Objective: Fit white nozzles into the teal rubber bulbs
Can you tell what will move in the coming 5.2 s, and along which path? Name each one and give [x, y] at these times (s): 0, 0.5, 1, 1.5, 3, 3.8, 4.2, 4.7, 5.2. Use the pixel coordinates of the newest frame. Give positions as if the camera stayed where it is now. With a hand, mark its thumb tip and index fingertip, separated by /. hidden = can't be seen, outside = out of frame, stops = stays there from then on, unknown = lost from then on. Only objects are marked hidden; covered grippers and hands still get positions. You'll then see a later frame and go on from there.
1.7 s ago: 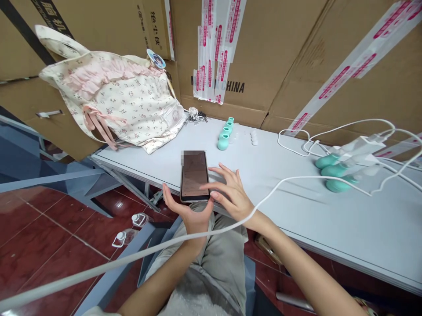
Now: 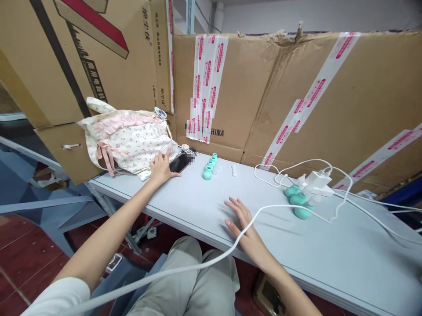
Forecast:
white nozzle tip: [235, 174] hidden hidden hidden hidden [234, 162] [244, 186] [237, 196] hidden
left hand: [180, 173]/[169, 149] [191, 163]/[189, 148] [197, 151]/[201, 147] [197, 150]/[202, 148] [207, 144]/[207, 137] [229, 163]/[233, 153] [238, 183]/[244, 177] [238, 188]/[244, 183] [238, 182]/[246, 179]
right hand: [227, 221]/[225, 204] [227, 176]/[223, 173] [226, 167]/[226, 164] [235, 170]/[237, 168] [229, 166]/[229, 167] [227, 161]/[233, 162] [241, 181]/[245, 186] [243, 187]/[246, 191] [243, 182]/[243, 178]

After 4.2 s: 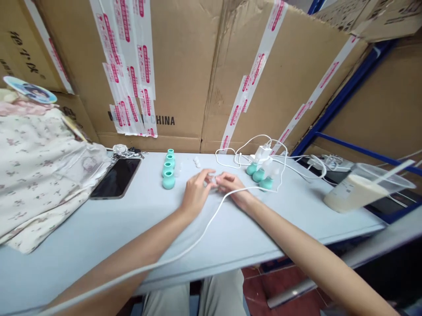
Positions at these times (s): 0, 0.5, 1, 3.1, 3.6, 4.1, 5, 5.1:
white nozzle tip: [214, 179] [213, 185] hidden hidden hidden hidden [154, 142] [155, 143]
right hand: [216, 177]/[219, 181] [217, 183]/[219, 186] [218, 179]/[215, 172] [208, 172]/[205, 170] [204, 169]/[200, 162] [180, 173]/[180, 166] [182, 166]/[183, 162] [182, 167]/[183, 163]

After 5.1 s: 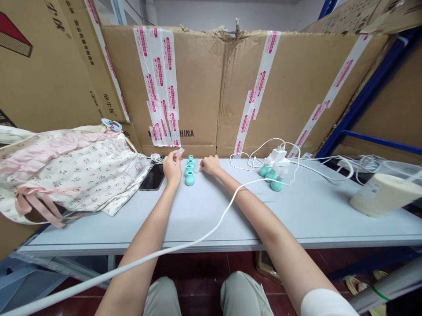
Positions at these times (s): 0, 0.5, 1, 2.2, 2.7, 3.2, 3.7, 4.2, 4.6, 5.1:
white nozzle tip: [180, 152] [183, 151] [217, 174] [224, 175] [224, 175] [224, 175] [224, 175] [223, 175] [229, 160] [228, 164]
clear plastic nozzle base: hidden hidden [227, 160] [222, 166] [220, 167] [219, 166] [217, 160] [218, 164] [222, 163] [222, 164]
left hand: [180, 153]/[180, 152] [185, 155]/[184, 153] [221, 174]/[219, 171] [226, 169]/[226, 165] [226, 165]/[224, 171] [223, 165]/[225, 167] [220, 160]/[220, 160] [224, 161]/[222, 163] [227, 163]/[224, 161] [222, 166]/[221, 169]
right hand: [200, 170]/[201, 167] [203, 170]/[202, 170] [225, 158]/[224, 158] [224, 164]/[222, 164] [220, 168]/[220, 166] [221, 167]/[219, 165] [221, 167]/[221, 159] [223, 176]/[223, 173] [229, 159]/[228, 159] [228, 163]/[228, 163]

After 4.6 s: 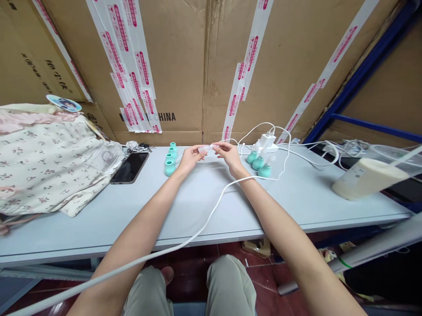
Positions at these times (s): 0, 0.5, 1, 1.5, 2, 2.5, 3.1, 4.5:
teal rubber bulb: [169, 169] [169, 169] [169, 169] [169, 169] [169, 169] [167, 170] [184, 175] [205, 159]
white nozzle tip: [212, 147] [211, 151] [210, 157] [213, 154] hidden hidden hidden hidden
clear plastic nozzle base: [205, 151] [206, 152] [205, 158] [208, 156] hidden hidden hidden [213, 159]
left hand: [210, 150]/[208, 148] [206, 154]/[205, 157] [206, 158]/[205, 160] [209, 158]/[208, 160] [202, 161]/[192, 150] [170, 171]/[161, 168] [187, 177]/[187, 169] [210, 162]/[207, 158]
right hand: [212, 146]/[213, 145] [211, 150]/[212, 150] [209, 157]/[214, 157] [213, 153]/[213, 153] [221, 146]/[216, 145] [221, 151]/[219, 148] [217, 153]/[215, 151] [212, 160]/[209, 158]

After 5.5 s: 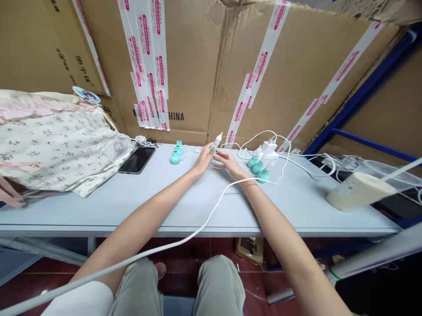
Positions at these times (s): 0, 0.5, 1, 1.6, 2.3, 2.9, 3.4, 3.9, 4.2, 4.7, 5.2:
teal rubber bulb: [212, 152] [211, 163] [210, 167] [209, 165] [210, 166] [241, 160] [245, 163] stops
white nozzle tip: [218, 139] [208, 147] [206, 150] [208, 150] hidden hidden hidden [242, 152] stops
clear plastic nozzle base: [215, 146] [209, 153] [208, 157] [209, 156] hidden hidden hidden hidden hidden hidden hidden
white nozzle tip: hidden hidden hidden hidden hidden [201, 155] [201, 155] [201, 155] [200, 154] [196, 144] [176, 127]
left hand: [214, 147]/[214, 143] [198, 134]/[208, 133] [199, 130]/[212, 144] [215, 149]/[214, 152] [219, 153]/[221, 151] [200, 139]/[203, 138] [187, 134]/[192, 136] [178, 130]/[184, 132] [175, 131]/[181, 133] [200, 140]/[200, 137] [180, 126]/[180, 122]
right hand: [215, 155]/[213, 147] [209, 165]/[208, 162] [207, 168]/[208, 169] [209, 163]/[208, 159] [212, 160]/[210, 158] [240, 146]/[243, 146] [250, 146]/[253, 148] [215, 153]/[215, 147] [202, 154]/[201, 154] [199, 144]/[198, 144] [189, 155]/[187, 154]

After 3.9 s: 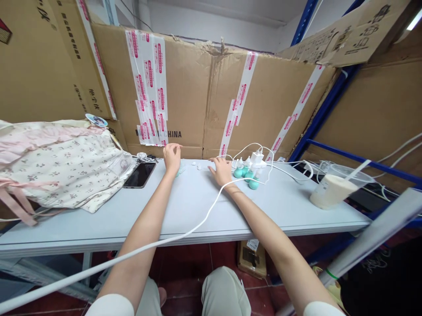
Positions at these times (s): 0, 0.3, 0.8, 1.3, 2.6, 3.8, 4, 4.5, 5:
white nozzle tip: [198, 168] [198, 166] [195, 158] [178, 144] [209, 173] [204, 183] stops
clear plastic nozzle base: hidden hidden hidden [186, 167] [213, 163] [203, 164] stops
left hand: [178, 147]/[183, 148] [175, 147]/[180, 149] [198, 154]/[197, 151] [180, 143]/[180, 140] [211, 177]/[210, 173] [204, 162]/[205, 163] [203, 162]/[205, 164] [205, 162]/[205, 167] [207, 163]/[206, 168]
right hand: [211, 165]/[211, 160] [200, 167]/[199, 167] [197, 157]/[196, 158] [188, 168]/[186, 167] [212, 162]/[211, 162] [205, 161]/[203, 161] [205, 161]/[203, 163] [201, 165]/[202, 164] [203, 165]/[202, 162]

